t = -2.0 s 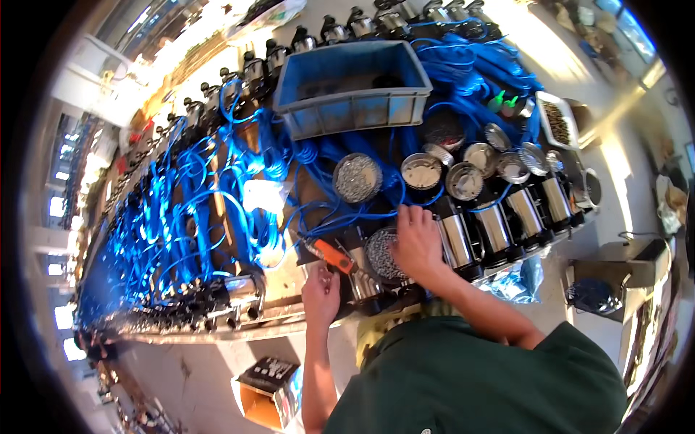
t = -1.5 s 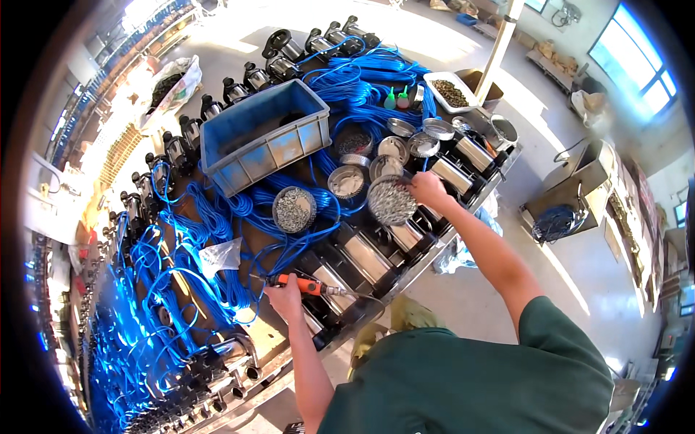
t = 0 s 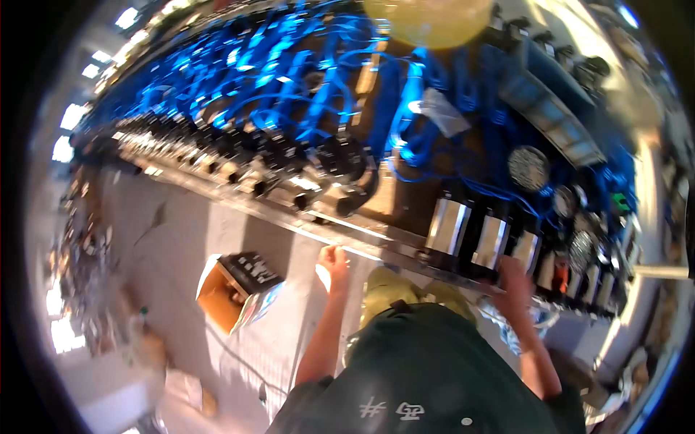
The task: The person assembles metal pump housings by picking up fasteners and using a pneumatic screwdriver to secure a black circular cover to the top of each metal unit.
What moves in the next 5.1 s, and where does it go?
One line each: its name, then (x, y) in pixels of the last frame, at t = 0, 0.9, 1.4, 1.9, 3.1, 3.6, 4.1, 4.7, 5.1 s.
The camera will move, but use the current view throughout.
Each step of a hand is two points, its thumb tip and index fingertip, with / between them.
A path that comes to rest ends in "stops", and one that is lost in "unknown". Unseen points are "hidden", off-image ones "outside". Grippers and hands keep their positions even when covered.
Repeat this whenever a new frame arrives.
orange pneumatic screwdriver: (561, 276) (561, 276) (561, 276) (561, 276) (561, 276) (561, 276) (561, 276) (565, 269) (594, 297)
steel pump housing with blue cable: (447, 227) (459, 298) (458, 273) (471, 277) (473, 281) (475, 283) (486, 282) stops
black circular cover: hidden (444, 225) (444, 225) (444, 207) (466, 278) (467, 279) (475, 280) stops
left hand: (339, 248)/(341, 248) (399, 248)/(401, 260) (434, 224)/(430, 212) (435, 214)/(434, 206) (475, 301)/(474, 260) (477, 302)/(474, 264) (483, 316)/(475, 264) (518, 169)/(526, 161) (511, 147)/(512, 148)
right hand: (483, 285)/(498, 259) (521, 298)/(504, 297) (500, 273)/(495, 277) (567, 328)/(583, 322) (496, 292)/(507, 272) (497, 293)/(507, 273) (541, 253)/(535, 246) (563, 248)/(556, 251) (591, 290)/(589, 271)

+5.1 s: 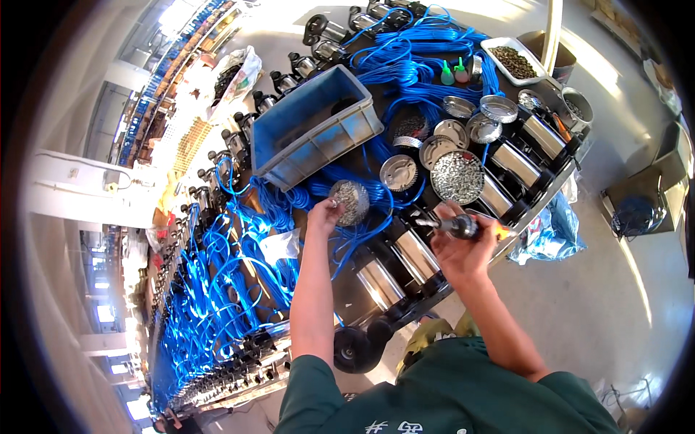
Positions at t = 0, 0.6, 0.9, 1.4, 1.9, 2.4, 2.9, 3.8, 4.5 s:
orange pneumatic screwdriver: (478, 228) (532, 291) (515, 293) (474, 295) (449, 297) (309, 367) (291, 373) (317, 351) (309, 352)
left hand: (332, 203)/(336, 199) (318, 202)/(328, 204) (354, 210)/(347, 210) (336, 197)/(341, 199) (338, 199)/(340, 202) (318, 332)/(314, 330) (316, 345)/(311, 346) (339, 358)/(316, 339) (374, 363)/(326, 347)
right hand: (480, 215)/(455, 207) (509, 275)/(533, 229) (490, 283)/(509, 242) (444, 287)/(461, 249) (424, 287)/(433, 255) (326, 331)/(311, 296) (311, 343)/(297, 320) (329, 335)/(312, 322) (325, 336)/(307, 324)

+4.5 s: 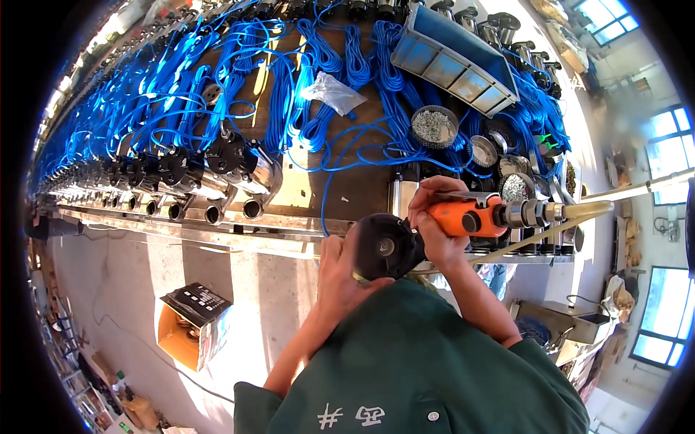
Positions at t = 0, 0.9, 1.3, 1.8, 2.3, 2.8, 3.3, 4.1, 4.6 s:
orange pneumatic screwdriver: (465, 217) (502, 213) (527, 253) (526, 269) (487, 304) (482, 293) (528, 258) (522, 250) (516, 248)
black circular cover: (384, 247) (409, 253) stops
left hand: (387, 278)/(356, 224) (364, 232)/(373, 229) (391, 253)/(402, 249) (406, 276)/(413, 269) (401, 283)/(404, 265) (388, 283)/(388, 265) (371, 233)/(383, 233) (390, 222)/(402, 237) (391, 223)/(397, 239)
right hand: (419, 212)/(428, 184) (468, 213)/(478, 188) (496, 253)/(508, 218) (492, 271)/(509, 244) (448, 291)/(466, 279) (443, 286)/(456, 272) (489, 253)/(516, 224) (487, 247)/(503, 216) (478, 242)/(497, 219)

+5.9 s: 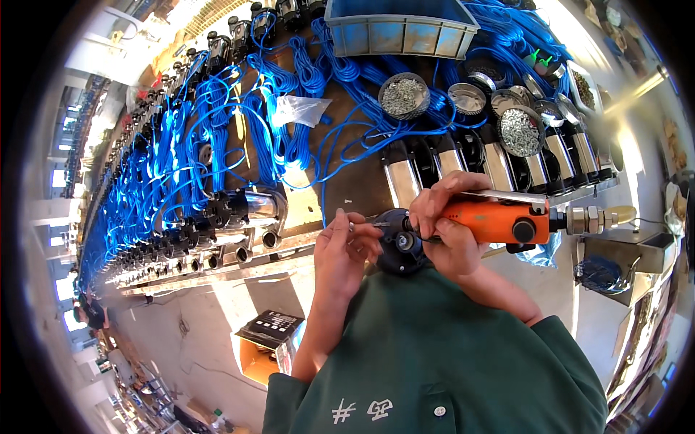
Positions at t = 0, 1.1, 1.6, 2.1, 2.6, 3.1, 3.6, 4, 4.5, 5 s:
orange pneumatic screwdriver: (492, 221) (522, 240) (529, 260) (510, 278) (496, 279) (524, 273) (562, 260) (559, 257) (564, 256) (535, 249)
left hand: (340, 214)/(360, 220) (393, 209)/(405, 223) (415, 212)/(426, 229) (424, 264)/(429, 259) (365, 220)/(377, 219) (398, 240)/(404, 237) (426, 231)/(435, 238) (438, 224)/(442, 237) (427, 212)/(438, 227) (431, 225)/(432, 224)
right hand: (433, 221)/(450, 186) (476, 230)/(493, 211) (485, 246)/(497, 237) (475, 268)/(496, 253) (457, 263)/(473, 250) (482, 263)/(504, 235) (533, 259)/(551, 224) (528, 252)/(547, 221) (533, 253)/(554, 220) (501, 236)/(521, 215)

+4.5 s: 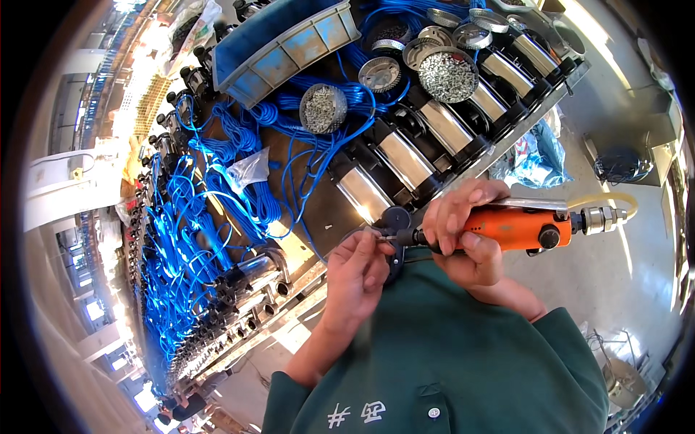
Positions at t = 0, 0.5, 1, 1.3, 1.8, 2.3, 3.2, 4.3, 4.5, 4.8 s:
orange pneumatic screwdriver: (514, 229) (489, 220) (448, 219) (441, 224) (424, 253) (411, 251) (399, 276) (548, 201) (539, 203) (540, 194)
left hand: (360, 232)/(378, 241) (382, 233)/(387, 228) (308, 244)/(312, 231) (312, 271)/(315, 267) (340, 277)/(350, 273) (343, 282)/(351, 277) (366, 288)/(348, 272) (319, 99)/(318, 96) (372, 91)/(367, 85) (389, 101)/(385, 93)
right hand: (470, 240)/(479, 191) (442, 224)/(454, 191) (409, 229)/(409, 206) (403, 231)/(402, 206) (379, 270)/(378, 232) (378, 270)/(371, 232) (357, 284)/(349, 269) (522, 194)/(532, 175) (514, 193)/(524, 172) (513, 183)/(518, 164)

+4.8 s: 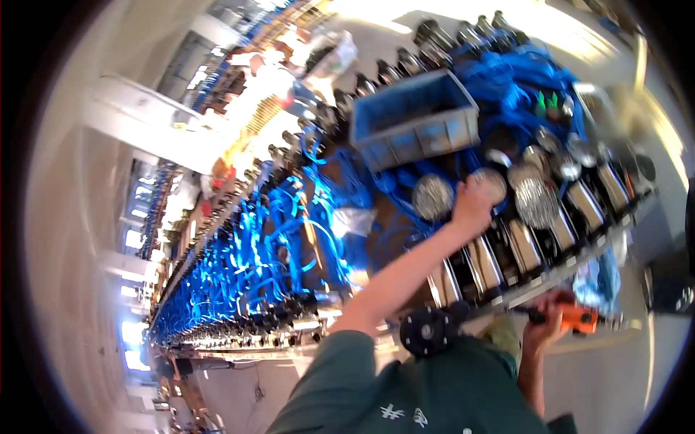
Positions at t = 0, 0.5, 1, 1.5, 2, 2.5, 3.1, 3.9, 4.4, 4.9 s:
orange pneumatic screwdriver: (570, 318) (563, 317) (546, 308) (541, 311) (543, 309) (569, 316) (585, 319) (604, 298) (560, 300) (520, 311)
slotted steel strainer cap: (488, 186) (491, 201) (420, 338) (427, 345) (429, 334) stops
left hand: (482, 213)/(481, 206) (479, 215)/(481, 202) (412, 346)/(405, 318) (436, 360)/(416, 326) (444, 350)/(415, 317) (516, 245)/(522, 236) (525, 192)/(529, 192) (505, 210)/(505, 216) (448, 270)/(453, 279) (419, 313)/(413, 297)
right hand: (552, 306)/(561, 292) (540, 311)/(549, 293) (524, 306)/(532, 288) (517, 309)/(523, 293) (521, 307)/(527, 292) (549, 310)/(557, 297) (567, 312)/(577, 300) (578, 283)/(591, 266) (523, 289)/(543, 266) (486, 310)/(497, 290)

